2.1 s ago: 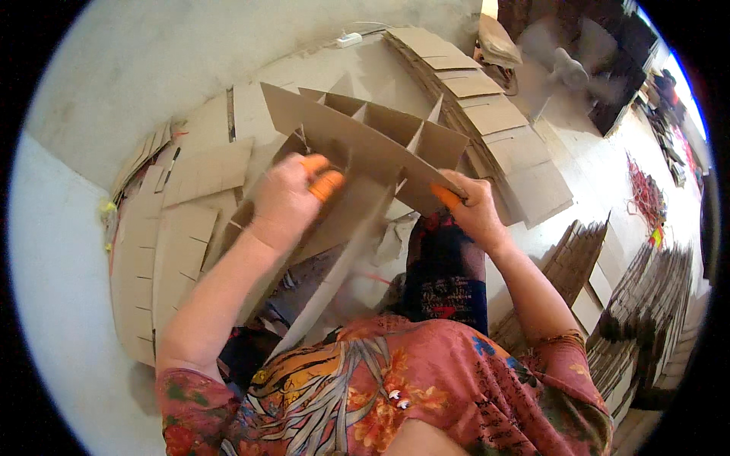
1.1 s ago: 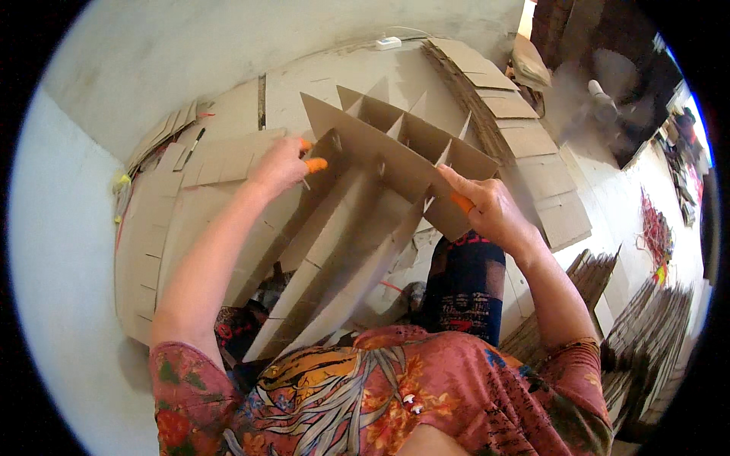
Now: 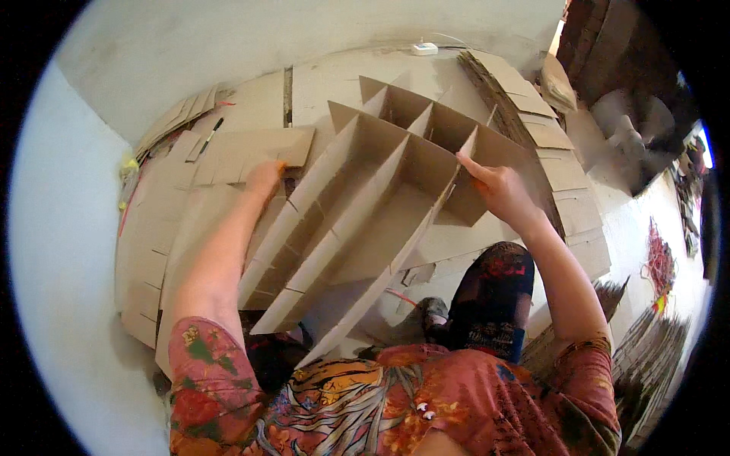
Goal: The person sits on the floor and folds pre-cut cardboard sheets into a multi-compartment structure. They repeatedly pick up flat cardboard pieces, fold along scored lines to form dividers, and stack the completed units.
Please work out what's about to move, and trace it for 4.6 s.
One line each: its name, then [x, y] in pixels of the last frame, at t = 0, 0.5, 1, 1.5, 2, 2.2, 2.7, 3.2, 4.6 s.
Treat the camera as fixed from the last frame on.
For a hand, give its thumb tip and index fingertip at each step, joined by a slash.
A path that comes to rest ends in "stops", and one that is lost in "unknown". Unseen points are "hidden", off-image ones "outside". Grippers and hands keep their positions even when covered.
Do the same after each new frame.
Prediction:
cardboard divider grid: [382, 194] [374, 240] [374, 221] [374, 221] [388, 217] [395, 216] [391, 184] [393, 175] [365, 214]
short slotted cardboard strip: [253, 154] [381, 135] [393, 160] [391, 172] [392, 189] [395, 196] [409, 174] [418, 167] hidden
short slotted cardboard strip: hidden [233, 180] [233, 180] [233, 180] [233, 180] [233, 180] [233, 180] [240, 158] [383, 148]
left hand: [284, 170]/[284, 169] [347, 178]/[369, 154] [293, 114]/[293, 108] [307, 155]/[298, 148] [347, 225]/[340, 218] [343, 220]/[339, 212] [256, 186]/[253, 173] [282, 172]/[285, 168] [235, 196]/[234, 182]
right hand: [482, 183]/[463, 155] [459, 140]/[443, 132] [480, 203]/[476, 190] [461, 215]/[457, 208] [462, 234]/[462, 233] [465, 242]/[462, 235] [479, 206]/[478, 199] [480, 202]/[481, 195] [491, 221]/[491, 203]

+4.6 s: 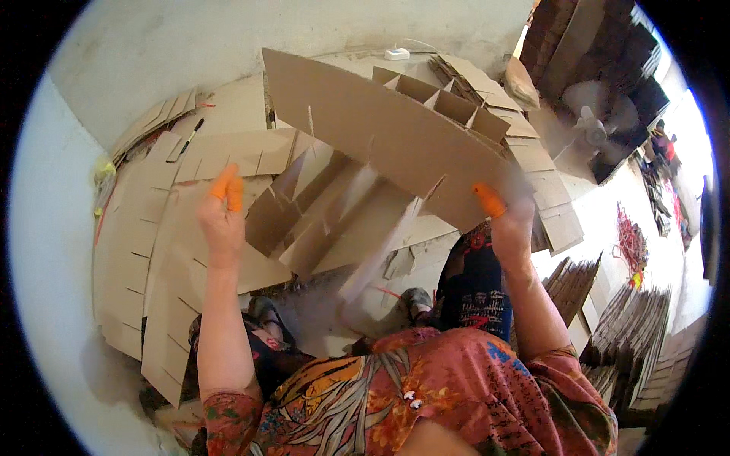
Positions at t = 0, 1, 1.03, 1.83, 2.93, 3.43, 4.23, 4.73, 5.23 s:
cardboard divider grid: [365, 188] [365, 188] [365, 188] [378, 168] [276, 197] [276, 197] [365, 164] [361, 175] [373, 173]
short slotted cardboard strip: [382, 131] [385, 141] [385, 143] [377, 185] hidden hidden hidden hidden hidden
short slotted cardboard strip: [234, 154] [234, 154] [234, 154] [234, 154] [353, 136] [331, 153] [330, 187] [318, 199] [327, 202]
left hand: [235, 181]/[233, 168] [241, 181]/[238, 169] [244, 181]/[240, 170] [250, 180]/[244, 167] [355, 239]/[373, 208] [231, 150]/[228, 136] [244, 179]/[245, 175] [248, 206]/[246, 202] [263, 203]/[252, 176]
right hand: [480, 189]/[478, 173] [474, 201]/[471, 190] [473, 201]/[470, 191] [441, 220]/[440, 213] [431, 211]/[434, 168] [429, 217]/[421, 208] [401, 239]/[398, 235] [403, 251]/[380, 207] [419, 256]/[392, 218]

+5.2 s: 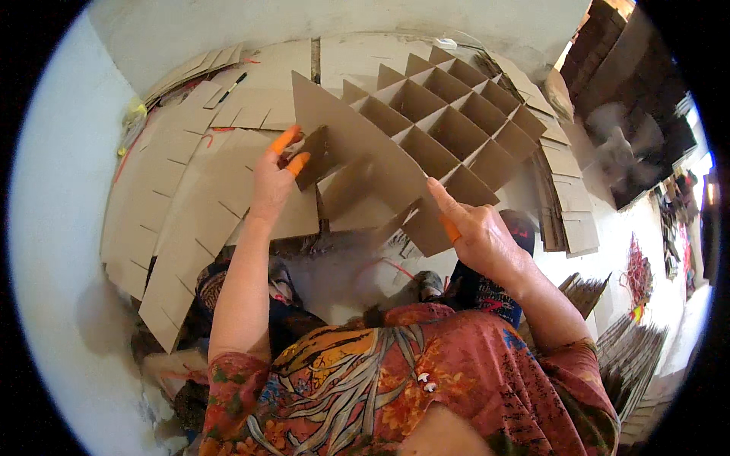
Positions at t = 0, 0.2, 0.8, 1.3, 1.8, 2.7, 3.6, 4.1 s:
cardboard divider grid: [422, 137] [416, 137] [434, 150] [475, 156] [552, 108] [550, 143] stops
short slotted cardboard strip: [371, 160] [371, 165] [387, 207] hidden hidden hidden hidden hidden
short slotted cardboard strip: [253, 111] [253, 111] [253, 111] [253, 111] [253, 111] [383, 153] [384, 112] [410, 174]
long slotted cardboard strip: hidden hidden hidden hidden [226, 204] [226, 204] [288, 270] [398, 272]
left hand: [304, 153]/[297, 126] [302, 161]/[310, 129] [310, 150]/[318, 140] [404, 222]/[402, 199] [314, 143]/[315, 121] [381, 213]/[391, 195] [339, 175]/[321, 180] [380, 198]/[360, 186]
right hand: [452, 224]/[435, 181] [457, 224]/[439, 176] [486, 167]/[514, 151] [494, 188]/[493, 166] [569, 187]/[567, 160] [446, 180]/[435, 175] [453, 196]/[446, 192] [444, 219]/[443, 207]

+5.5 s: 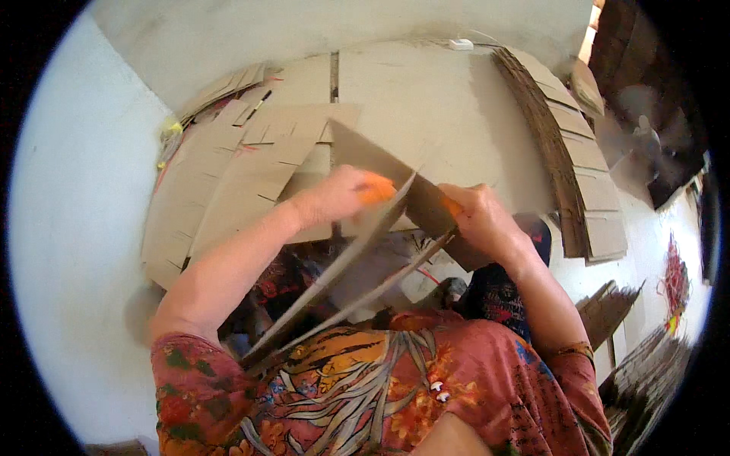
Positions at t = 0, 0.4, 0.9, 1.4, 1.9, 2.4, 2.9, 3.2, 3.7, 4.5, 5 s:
short slotted cardboard strip: [399, 182] [401, 177] [399, 171] [457, 134] [474, 118] [487, 103] hidden hidden hidden hidden hidden
long slotted cardboard strip: [365, 299] [348, 304] [363, 306] hidden hidden hidden hidden hidden hidden hidden hidden
long slotted cardboard strip: [245, 194] [241, 191] [305, 253] hidden hidden hidden hidden hidden hidden hidden hidden
cardboard divider grid: hidden hidden hidden [395, 207] [435, 170] [435, 172] [428, 184] [420, 179] [424, 189] [439, 169] [447, 188]
short slotted cardboard strip: [291, 123] [291, 123] [291, 123] [291, 123] [302, 127] [325, 105] [500, 68] [513, 83] [493, 137] [470, 125] [476, 139]
left hand: [390, 193]/[379, 196] [263, 192]/[259, 185] [331, 174]/[339, 158] [313, 140]/[314, 124] [333, 141]/[332, 144] [309, 94]/[313, 84] [403, 163]/[398, 146] [353, 176]/[354, 165] [326, 185]/[326, 177] [459, 195]/[461, 178] [432, 167]/[423, 156]
right hand: [450, 203]/[439, 189] [457, 210]/[438, 179] [459, 209]/[437, 176] [495, 151]/[475, 130] [494, 115]/[491, 107] [481, 119]/[484, 108] [561, 154]/[561, 137] [577, 157]/[574, 145] [551, 180]/[547, 173] [525, 180]/[523, 170] [528, 201]/[527, 193]

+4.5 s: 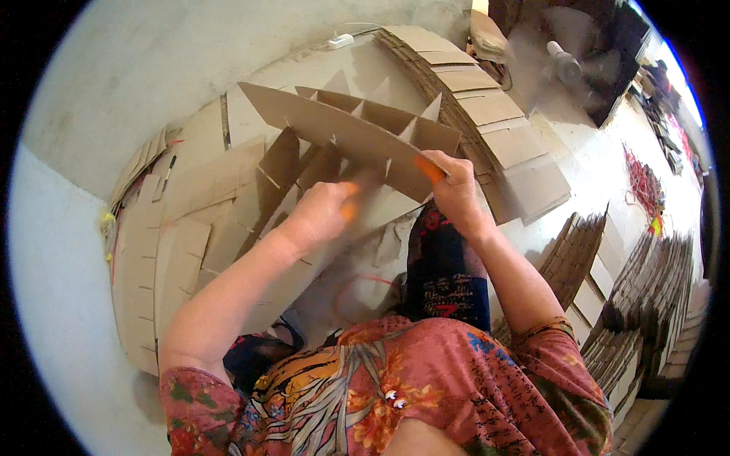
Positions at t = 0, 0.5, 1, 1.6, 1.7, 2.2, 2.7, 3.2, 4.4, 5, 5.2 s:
cardboard divider grid: [331, 188] [349, 202] [341, 204] [319, 203] [315, 203] [325, 183] [313, 185] [313, 185] [321, 194] stops
short slotted cardboard strip: [342, 135] [356, 145] [360, 151] [339, 149] [336, 143] [347, 131] [337, 132] hidden hidden hidden hidden
short slotted cardboard strip: [214, 177] [214, 177] [214, 177] [214, 177] [214, 177] [207, 177] [181, 174] [250, 116] [275, 166] [278, 165] [284, 164]
left hand: [356, 207]/[356, 189] [326, 186]/[316, 178] [301, 146]/[287, 140] [285, 153]/[276, 163] [266, 151]/[267, 159] [273, 182]/[253, 162] [216, 160]/[214, 157] [266, 148]/[249, 121] [298, 193]/[291, 181] [316, 191]/[308, 181] [293, 170]/[285, 159]
right hand: [423, 167]/[417, 159] [436, 188]/[432, 180] [438, 193]/[438, 168] [428, 174]/[404, 148] [425, 159]/[403, 134] [419, 149]/[401, 129] [386, 138]/[387, 110] [407, 125]/[396, 108] [401, 184]/[370, 149] [396, 186]/[369, 153] [404, 182]/[374, 147]

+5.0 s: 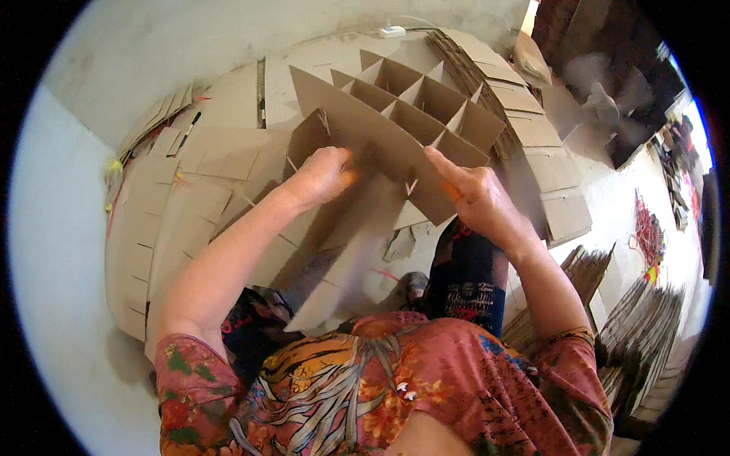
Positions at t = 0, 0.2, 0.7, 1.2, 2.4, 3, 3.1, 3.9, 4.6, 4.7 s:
cardboard divider grid: [371, 182] [371, 180] [374, 170] [365, 144] [351, 177] [357, 155] [354, 156] [353, 145] [383, 212] [383, 212]
short slotted cardboard strip: [376, 139] [378, 140] [365, 153] [374, 130] hidden hidden hidden hidden hidden hidden
short slotted cardboard strip: [234, 154] [234, 154] [234, 154] [226, 152] [345, 141] [342, 155] [339, 155] [342, 156] hidden hidden
short slotted cardboard strip: hidden hidden hidden hidden [204, 157] [204, 157] [204, 157] [215, 149] [230, 166] [246, 146]
left hand: [360, 175]/[351, 164] [339, 149]/[330, 136] [310, 148]/[308, 149] [275, 176]/[270, 177] [275, 113]/[274, 108] [290, 162]/[295, 136] [290, 163]/[297, 138] [249, 164]/[248, 166] [326, 213]/[323, 182] [284, 171]/[256, 137]
right hand: [447, 186]/[430, 148] [455, 183]/[435, 143] [456, 187]/[432, 158] [454, 160]/[437, 133] [451, 188]/[445, 179] [435, 195]/[408, 155] [437, 195]/[407, 156] [427, 181]/[415, 145] [409, 141]/[398, 127] [438, 149]/[429, 136]

